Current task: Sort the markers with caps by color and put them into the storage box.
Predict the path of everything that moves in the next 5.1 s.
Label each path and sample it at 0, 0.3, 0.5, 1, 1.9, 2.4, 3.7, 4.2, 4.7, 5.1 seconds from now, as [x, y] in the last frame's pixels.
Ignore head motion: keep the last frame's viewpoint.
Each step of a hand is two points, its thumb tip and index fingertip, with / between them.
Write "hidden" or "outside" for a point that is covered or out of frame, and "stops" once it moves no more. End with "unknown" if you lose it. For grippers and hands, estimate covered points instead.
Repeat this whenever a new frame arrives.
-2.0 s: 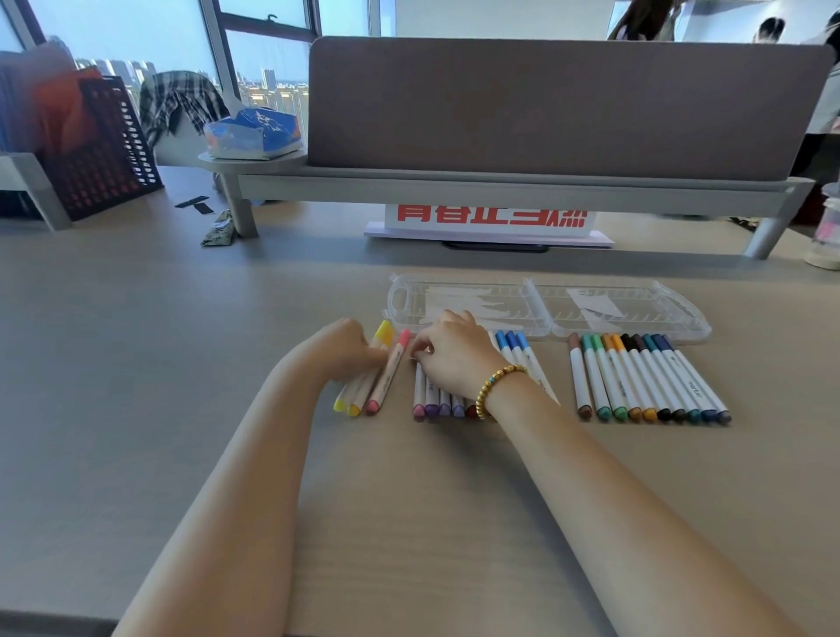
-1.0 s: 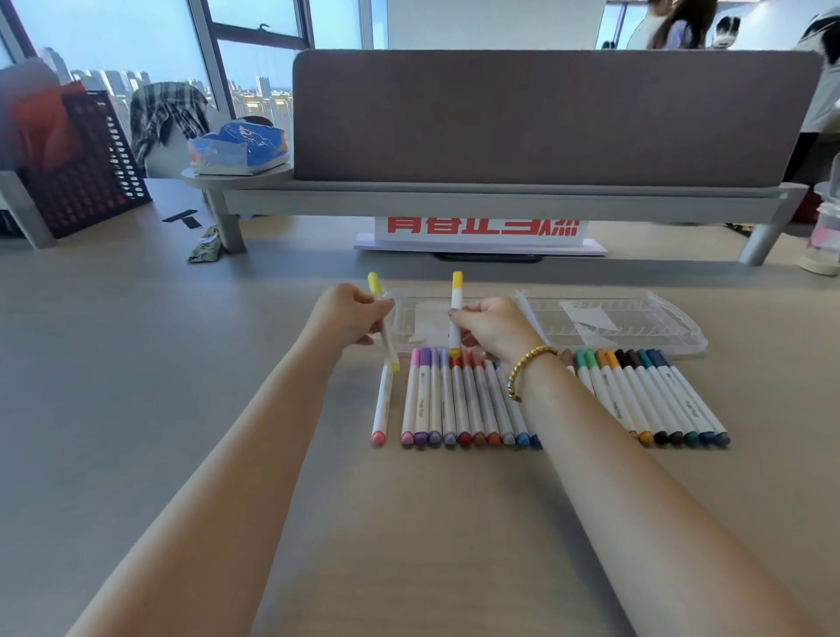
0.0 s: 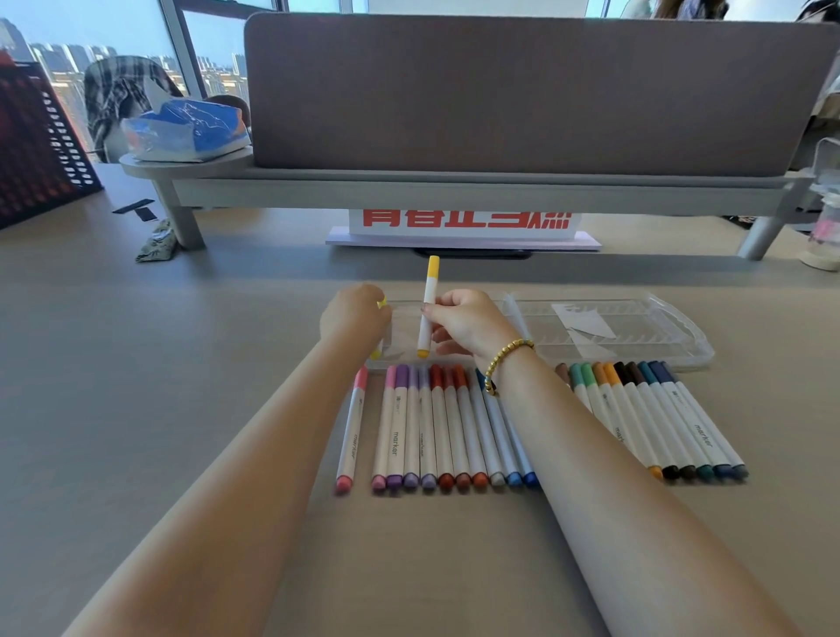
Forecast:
golden yellow marker: [428, 307] [429, 313] [427, 317] [396, 325] [390, 327] stops
coral pink marker: [352, 429] [352, 429] [352, 429] [352, 429] [352, 429] [352, 429] [309, 429] [357, 372] [399, 308] [406, 324]
light pink marker: [385, 428] [385, 428] [385, 428] [385, 428] [385, 428] [385, 428] [391, 423] [429, 375] [468, 314] [454, 319]
left hand: [381, 301]/[379, 298] [377, 310]/[379, 304] [379, 319]/[381, 306] [375, 322]/[382, 309] [375, 325]/[381, 308] [375, 325]/[381, 307] [338, 395]/[302, 408] [373, 333]/[378, 359] [396, 294]/[396, 312] [409, 303]/[398, 294]
right hand: [424, 303]/[421, 312] [425, 309]/[422, 317] [424, 312]/[420, 320] [389, 311]/[397, 319] [384, 319]/[400, 326] [386, 318]/[399, 331] [375, 387]/[396, 372] [414, 359]/[431, 380] [466, 310]/[461, 321] [448, 305]/[449, 316]

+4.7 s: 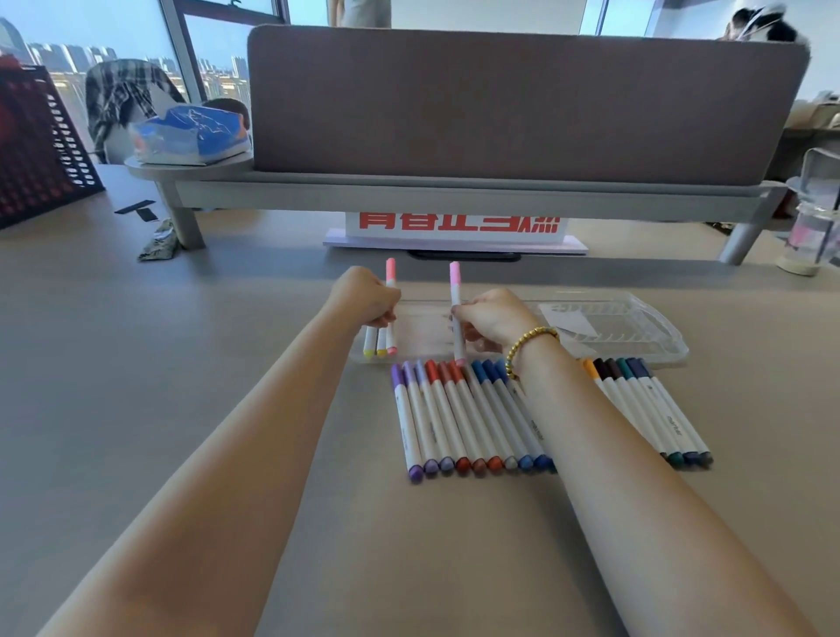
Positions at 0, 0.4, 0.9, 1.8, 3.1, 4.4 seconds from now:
coral pink marker: [391, 306] [399, 321] [398, 336] stops
light pink marker: [457, 313] [444, 316] [439, 313] [410, 319] [408, 342] [408, 342]
purple marker: [406, 422] [406, 422] [406, 422] [406, 422] [407, 419] [366, 397]
lavender marker: [419, 419] [419, 419] [419, 419] [419, 419] [419, 419] [443, 380]
left hand: [389, 293]/[389, 310] [402, 302]/[391, 293] [397, 299]/[391, 301] [390, 320]/[395, 304] [399, 354]/[383, 376] [384, 364]/[374, 384]
right hand: [454, 308]/[450, 319] [438, 303]/[439, 314] [434, 301]/[433, 316] [405, 308]/[410, 315] [421, 354]/[420, 355] [425, 351]/[458, 371]

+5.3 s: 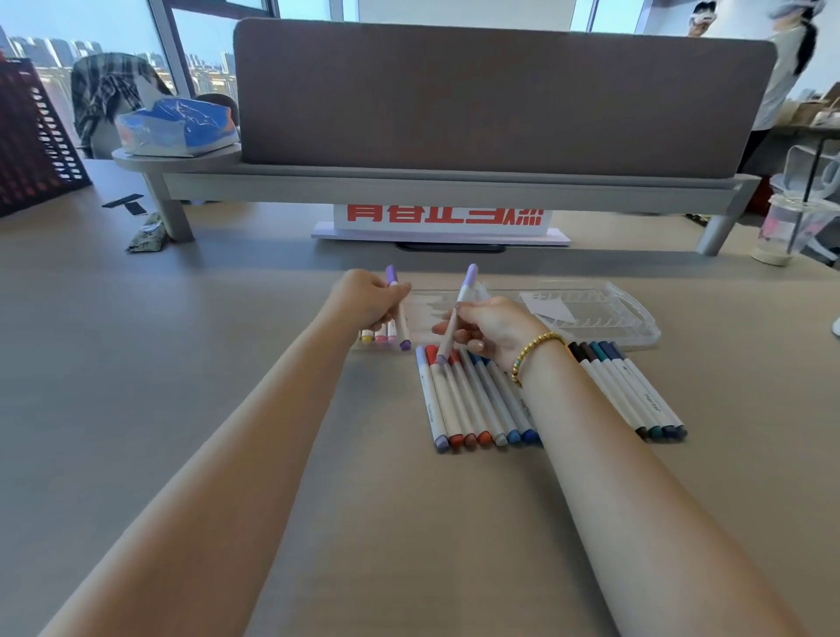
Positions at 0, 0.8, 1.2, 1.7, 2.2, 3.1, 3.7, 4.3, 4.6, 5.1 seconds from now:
lavender marker: [457, 314] [453, 291] [446, 296] [438, 299] [414, 300] [412, 313] [417, 322] stops
pale periwinkle marker: [430, 398] [430, 398] [430, 398] [430, 398] [430, 398] [430, 398] [431, 402] [377, 413] [378, 397] [412, 325]
red marker: [444, 395] [444, 395] [444, 395] [444, 395] [444, 395] [444, 395] [444, 395] [444, 401] [446, 406] [471, 334]
left hand: [407, 282]/[396, 312] [413, 289]/[407, 289] [392, 325]/[405, 286] [405, 324]/[409, 295] [395, 304]/[399, 283] [399, 305]/[403, 285] [424, 348]/[397, 372] [396, 359]/[381, 361] [397, 351]/[375, 373] [414, 276]/[410, 316]
right hand: [459, 307]/[447, 317] [448, 285]/[443, 296] [441, 286]/[438, 301] [429, 288]/[436, 303] [403, 292]/[415, 303] [413, 315]/[416, 307] [421, 356]/[434, 360] [435, 364]/[445, 365] [431, 377]/[451, 384] [466, 307]/[464, 327]

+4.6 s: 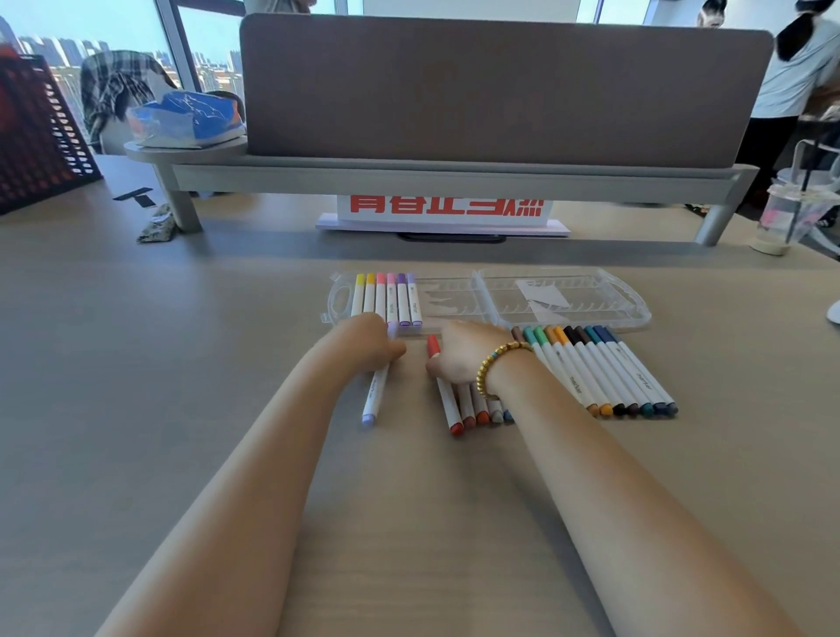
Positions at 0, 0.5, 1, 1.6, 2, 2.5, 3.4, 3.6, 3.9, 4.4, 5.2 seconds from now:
pale periwinkle marker: [379, 376] [412, 305] [427, 285] [429, 305] [429, 306] [428, 308] [426, 295] stops
red marker: [444, 385] [468, 316] [482, 290] [472, 293] [472, 290] [469, 296] [435, 297] [430, 291] [432, 288] [437, 299] [437, 299]
left hand: [397, 333]/[377, 354] [414, 261]/[410, 299] [419, 267]/[421, 277] [418, 275]/[412, 275] [428, 289]/[421, 277] [409, 315]/[427, 290] [413, 291]/[419, 273] [420, 291]/[418, 270] [424, 289]/[421, 271] [416, 296]/[420, 274] [435, 305]/[428, 317]
right hand: [430, 357]/[449, 363] [464, 290]/[462, 310] [480, 268]/[470, 281] [471, 271]/[461, 285] [472, 268]/[462, 282] [466, 272]/[458, 290] [427, 273]/[432, 292] [429, 282]/[430, 290] [427, 284]/[425, 284] [440, 290]/[432, 296] [481, 306]/[465, 307]

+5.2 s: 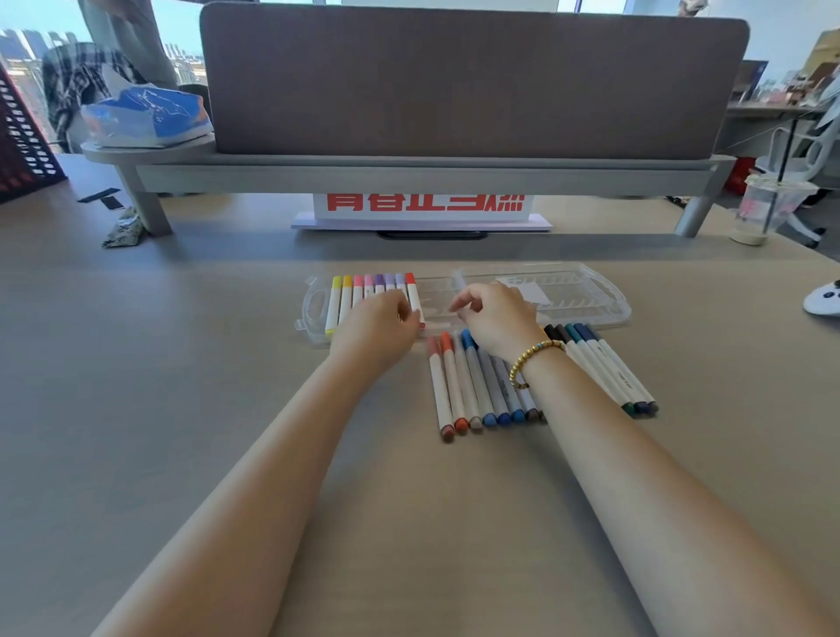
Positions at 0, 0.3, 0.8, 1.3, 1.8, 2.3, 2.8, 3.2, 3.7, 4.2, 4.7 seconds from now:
dusty rose marker: [440, 389] [434, 391] [388, 380] [391, 368] [426, 295] [396, 298] [391, 294] [389, 295] [400, 291] [449, 284] [445, 287]
orange marker: [453, 382] [453, 382] [452, 384] [457, 370] [473, 300] [441, 286] [424, 290] [423, 292] [425, 290] [436, 298] [436, 298]
left hand: [413, 308]/[406, 320] [437, 345]/[414, 370] [428, 347]/[390, 368] [415, 320]/[398, 356] [430, 269]/[423, 281] [400, 272]/[396, 296] [395, 271]/[392, 292] [393, 272]/[390, 291] [398, 273]/[398, 289] [439, 261]/[427, 253] [431, 269]/[420, 248]
right hand: [460, 308]/[444, 309] [453, 333]/[451, 338] [434, 353]/[461, 340] [437, 347]/[463, 360] [458, 281]/[461, 301] [430, 281]/[436, 292] [414, 281]/[422, 293] [413, 283]/[429, 295] [418, 285]/[426, 294] [464, 280]/[453, 290] [461, 284]/[451, 291]

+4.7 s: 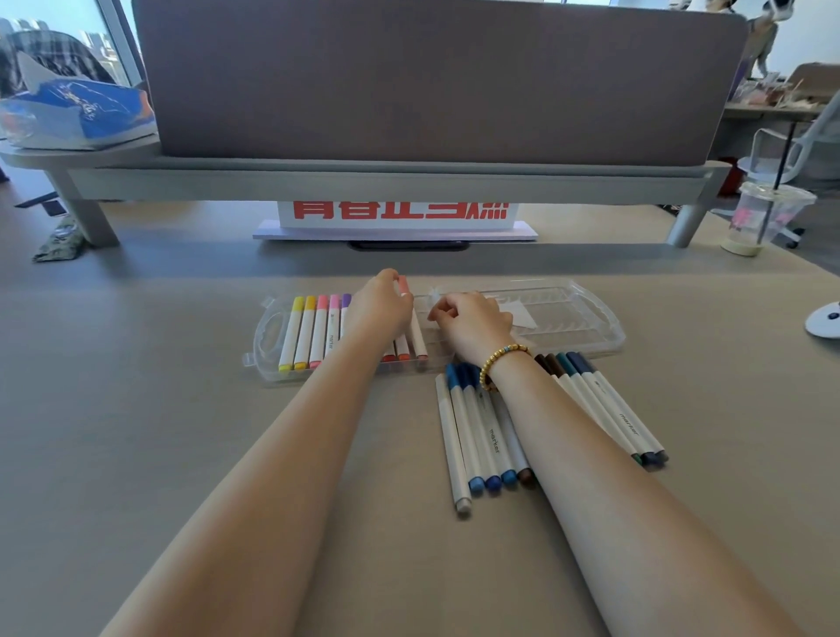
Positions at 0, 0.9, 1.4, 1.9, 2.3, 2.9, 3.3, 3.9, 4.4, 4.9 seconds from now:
gray marker: [451, 444] [451, 444] [451, 444] [447, 436] [417, 423] [411, 448] [394, 426] stops
light blue marker: [465, 428] [465, 428] [465, 428] [465, 428] [465, 428] [435, 423] [423, 379] [404, 314] [395, 317] [389, 320]
dark blue marker: [478, 427] [478, 427] [478, 427] [478, 427] [478, 427] [483, 419] [470, 396] [451, 318] [425, 299] [441, 350]
green marker: hidden hidden [527, 439] [571, 496] [587, 540] [587, 540] hidden hidden hidden hidden
left hand: [404, 289]/[392, 264] [414, 317]/[406, 294] [413, 317]/[410, 298] [442, 390]/[411, 389] [423, 368]/[405, 373] [446, 390]/[421, 396] [422, 346]/[410, 377] [403, 295]/[404, 318] [397, 287]/[395, 309] [391, 293]/[391, 314]
right hand: [438, 307]/[427, 313] [441, 307]/[424, 316] [452, 304]/[431, 313] [460, 369]/[460, 375] [454, 385]/[473, 392] [472, 377]/[490, 373] [449, 361]/[475, 384] [440, 293]/[441, 316] [428, 300]/[433, 310] [415, 313]/[417, 322]

